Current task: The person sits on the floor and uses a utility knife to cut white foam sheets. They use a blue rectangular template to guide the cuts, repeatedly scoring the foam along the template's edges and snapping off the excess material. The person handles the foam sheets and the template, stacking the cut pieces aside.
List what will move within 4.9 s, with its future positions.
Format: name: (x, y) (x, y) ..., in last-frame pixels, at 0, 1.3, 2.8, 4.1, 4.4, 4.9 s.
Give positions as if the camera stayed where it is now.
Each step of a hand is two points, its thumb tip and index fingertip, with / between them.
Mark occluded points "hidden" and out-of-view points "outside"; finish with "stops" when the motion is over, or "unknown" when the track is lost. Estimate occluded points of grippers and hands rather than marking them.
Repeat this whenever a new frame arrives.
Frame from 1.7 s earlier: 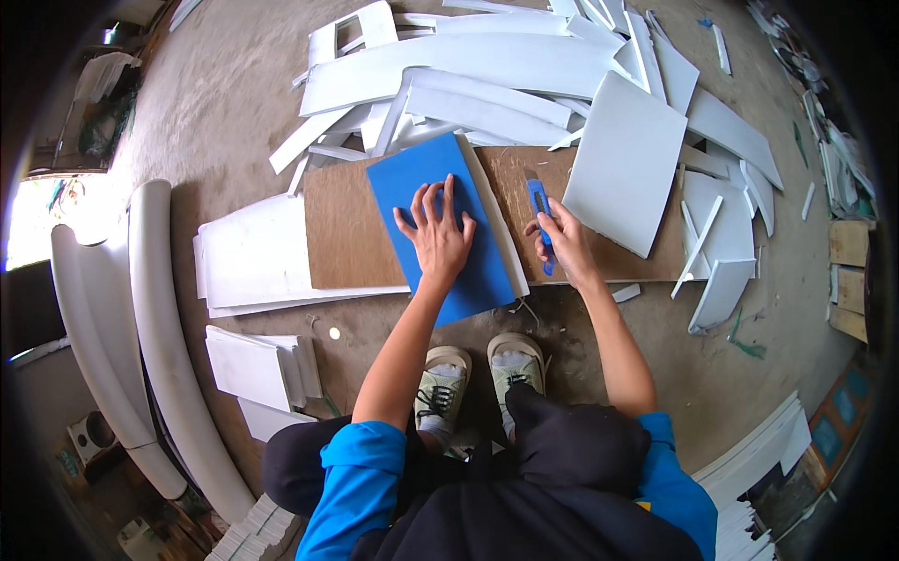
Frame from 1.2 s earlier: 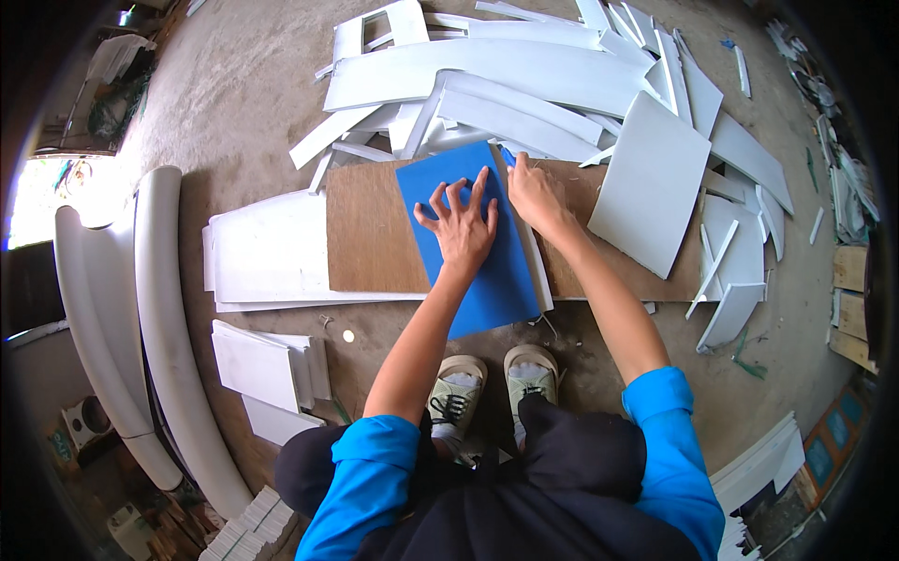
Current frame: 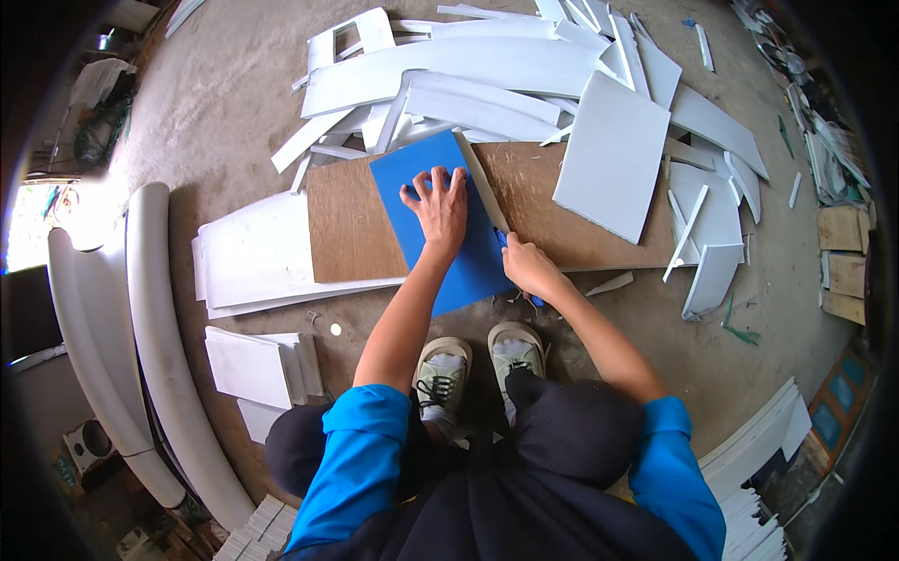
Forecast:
blue rectangular template: (441, 224) (445, 229) (442, 228) (434, 183) stops
blue utility knife: (510, 252) (501, 217) (513, 255) (507, 224) (510, 225) (520, 254)
white foam sheet: (482, 189) (471, 166) (478, 186) (470, 153) (473, 150) (478, 160)
left hand: (460, 187)/(458, 175) (468, 216)/(449, 143) (466, 216)/(441, 139) (493, 265)/(484, 218) (501, 255)/(486, 191) unknown
right hand: (507, 250)/(514, 253) (484, 193)/(487, 193) (504, 245)/(509, 244) (494, 213)/(499, 211) (497, 206)/(504, 206) (520, 258)/(528, 257)

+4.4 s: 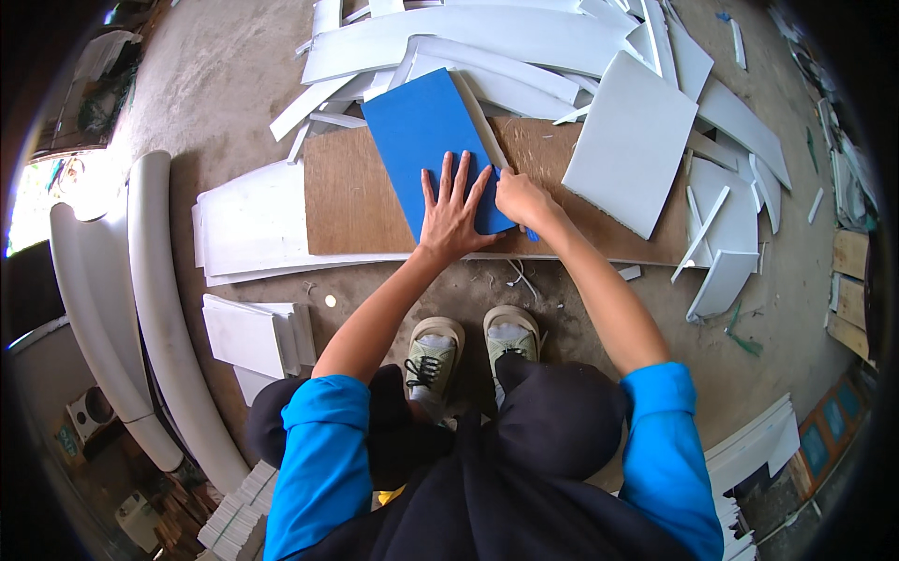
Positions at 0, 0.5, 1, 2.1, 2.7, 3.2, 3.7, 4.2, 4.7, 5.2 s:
blue rectangular template: (435, 151) (435, 150) (434, 149) (430, 145) (432, 152) (434, 158) (435, 164) (437, 165) (440, 162) (442, 170)
blue utility knife: (515, 205) (524, 236) (527, 238) (506, 191) (520, 237) (532, 206) (455, 83) (500, 158) (523, 239) (577, 237)
white foam sheet: (479, 123) (484, 134) (489, 145) (478, 116) (483, 132) (486, 146) (502, 175) (487, 144) (492, 148) (489, 152)
right hand: (502, 183)/(510, 184) (523, 241)/(532, 240) (531, 243)/(539, 241) (498, 179)/(504, 176) (520, 246)/(528, 244) (537, 213)/(542, 210) (454, 85)/(465, 84) (489, 143)/(494, 148) (529, 253)/(534, 247) (575, 245)/(582, 247)

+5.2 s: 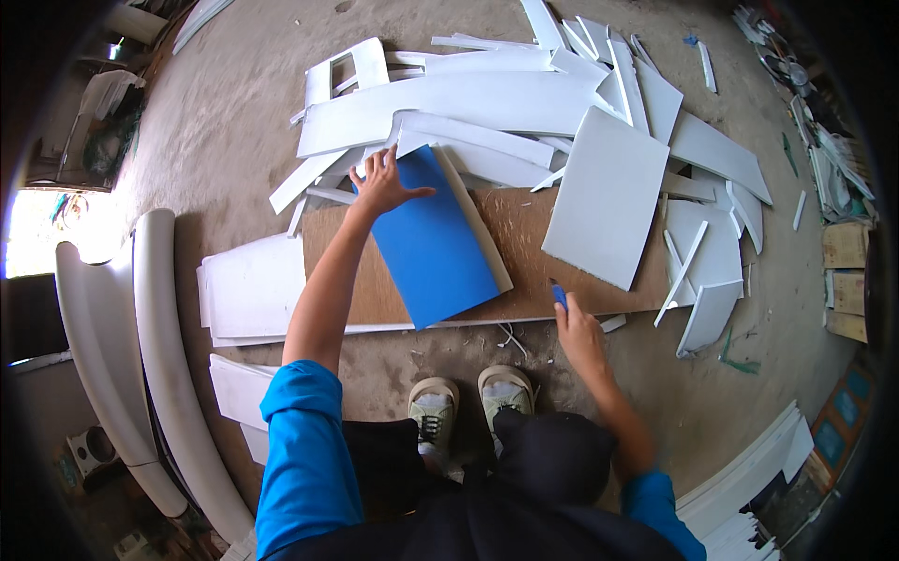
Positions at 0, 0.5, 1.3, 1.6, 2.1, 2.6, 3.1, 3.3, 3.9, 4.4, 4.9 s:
blue rectangular template: (433, 241) (426, 237) (411, 331) (380, 295) (415, 271) (335, 264) stops
blue utility knife: (560, 297) (559, 238) (491, 255) (453, 198) (484, 186) (638, 114) (575, 202) (572, 199) (571, 237) (549, 253) (548, 257)
white foam sheet: (475, 222) (476, 216) (473, 343) (445, 294) (463, 271) (479, 189) (427, 301) (420, 286) (453, 267) (455, 275) (453, 278)
left hand: (433, 197)/(392, 147) (421, 195)/(397, 149) (388, 336)/(331, 245) (380, 288)/(333, 230) (384, 250)/(339, 211) (275, 199)/(237, 188) (436, 243)/(418, 209) (432, 234)/(413, 198) (499, 201)/(493, 162) (497, 213)/(492, 173) (500, 216)/(492, 172)
right hand: (558, 306)/(566, 306) (538, 241)/(547, 240) (453, 301)/(462, 257) (397, 244)/(413, 181) (431, 205)/(452, 174) (581, 111)/(594, 95) (555, 226)/(558, 155) (571, 222)/(572, 166) (571, 275)/(585, 261) (554, 290)/(567, 293) (550, 293)/(564, 293)

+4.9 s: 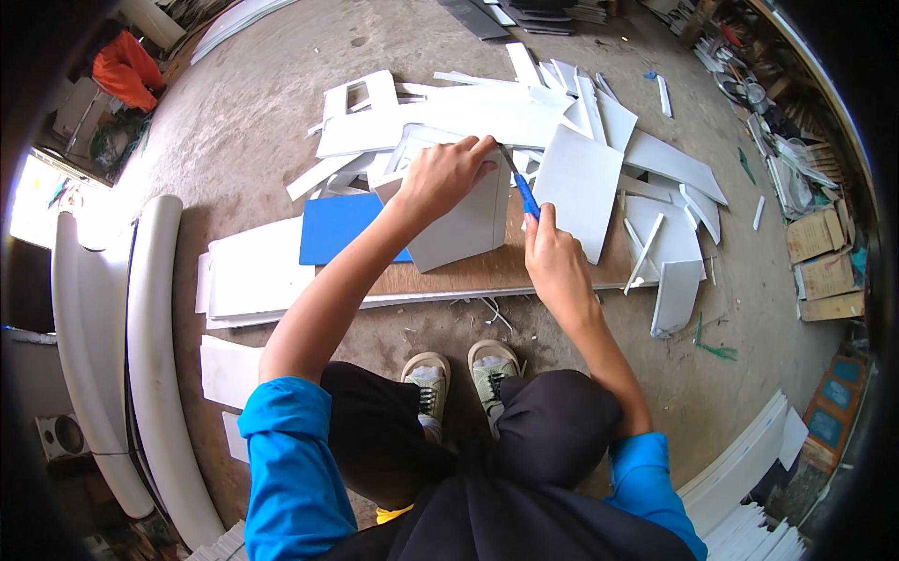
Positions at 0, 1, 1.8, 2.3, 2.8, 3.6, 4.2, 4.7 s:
blue utility knife: (527, 195) (513, 198) (511, 198) (514, 203) (516, 206) (507, 230) (509, 267) (527, 264)
white foam sheet: (457, 219) (456, 225) (458, 229) (460, 227) (457, 226) (459, 228) (447, 214) (383, 237)
left hand: (492, 169)/(486, 142) (490, 165)/(476, 149) (509, 176)/(492, 156) (504, 173)/(487, 155) (502, 169)/(485, 153) (514, 180)/(493, 165) (501, 164)/(469, 146) (283, 231)/(303, 239)
right hand: (531, 219)/(541, 225) (513, 216)/(528, 216) (514, 214)/(524, 212) (516, 219)/(526, 220) (520, 218)/(529, 223) (514, 237)/(518, 238) (508, 276)/(519, 273) (499, 227)/(509, 212)

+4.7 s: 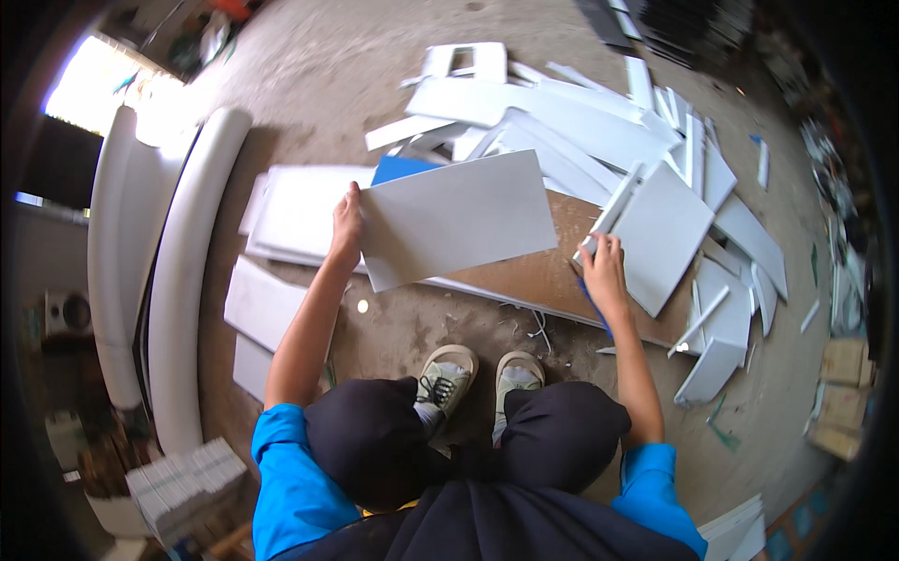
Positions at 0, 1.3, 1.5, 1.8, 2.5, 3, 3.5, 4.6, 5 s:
blue rectangular template: (402, 171) (402, 171) (402, 171) (402, 171) (402, 171) (402, 171) (402, 171) (402, 171) (388, 184)
blue utility knife: (593, 302) (593, 302) (593, 302) (593, 302) (608, 287) (660, 342) (679, 337) (619, 261) (614, 228)
white foam sheet: (458, 219) (261, 311) stops
white foam sheet: (652, 236) (652, 236) (652, 236) (652, 236) (652, 236) (664, 240) (685, 202) (526, 262) (526, 269)
narrow white foam strip: (610, 213) (628, 212) (628, 212) (628, 212) (628, 212) (628, 212) (715, 199) (654, 309) (654, 309)
left hand: (355, 182)/(374, 195) (277, 339)/(261, 346) (288, 330)/(260, 336) (401, 283)/(388, 262) (516, 260)/(524, 246) (599, 266)/(589, 241) (606, 184)/(605, 166) (466, 211)/(462, 194) (367, 198)/(332, 202)
right hand: (577, 250)/(592, 237) (318, 287)/(324, 269) (354, 276)/(352, 264) (478, 235)/(472, 234) (603, 291)/(609, 265) (667, 314)/(685, 318) (685, 310)/(696, 311) (602, 259)/(628, 252) (597, 238)/(621, 218)

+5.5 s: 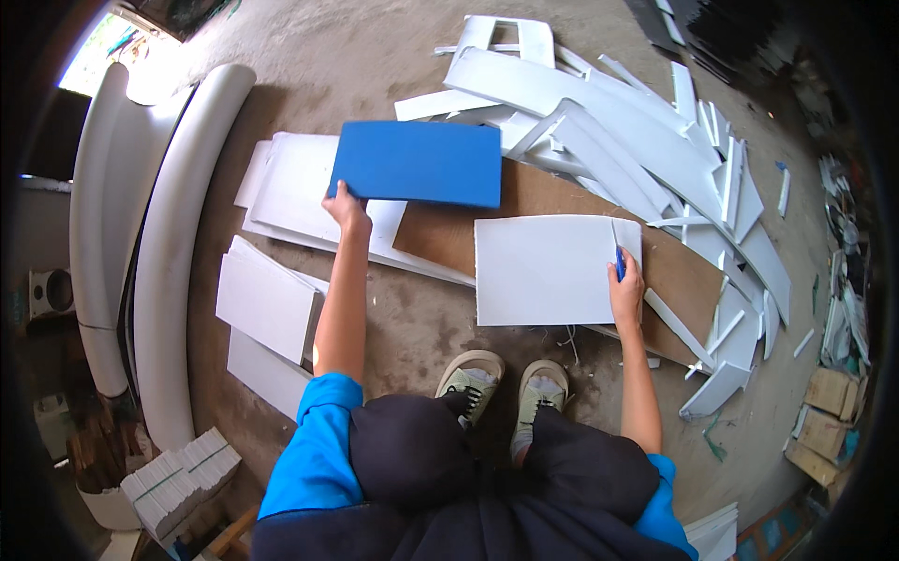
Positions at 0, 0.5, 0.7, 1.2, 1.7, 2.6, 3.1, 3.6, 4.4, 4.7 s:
blue rectangular template: (419, 163) (434, 179) (468, 186) (550, 225) (551, 247) (555, 241) (558, 243) (556, 246) (547, 245) (546, 245)
blue utility knife: (621, 264) (573, 288) (584, 263) (674, 295) stops
white foam sheet: (556, 269) (550, 258) (575, 233) (626, 265) (564, 197) stops
left hand: (338, 180)/(331, 184) (354, 222)/(359, 218) (382, 218)/(383, 214) (476, 217)/(465, 199) (486, 243)/(472, 213) (480, 234)/(479, 207) (481, 238)/(481, 208) (477, 237)/(477, 206) (463, 235)/(466, 202) (464, 236)/(467, 203)
right hand: (606, 266)/(620, 245) (559, 309)/(582, 261) (574, 276)/(599, 235) (662, 287)/(692, 273) (617, 274)/(644, 254) (620, 273)/(649, 252) (619, 277)/(647, 254) (616, 283)/(642, 259) stops

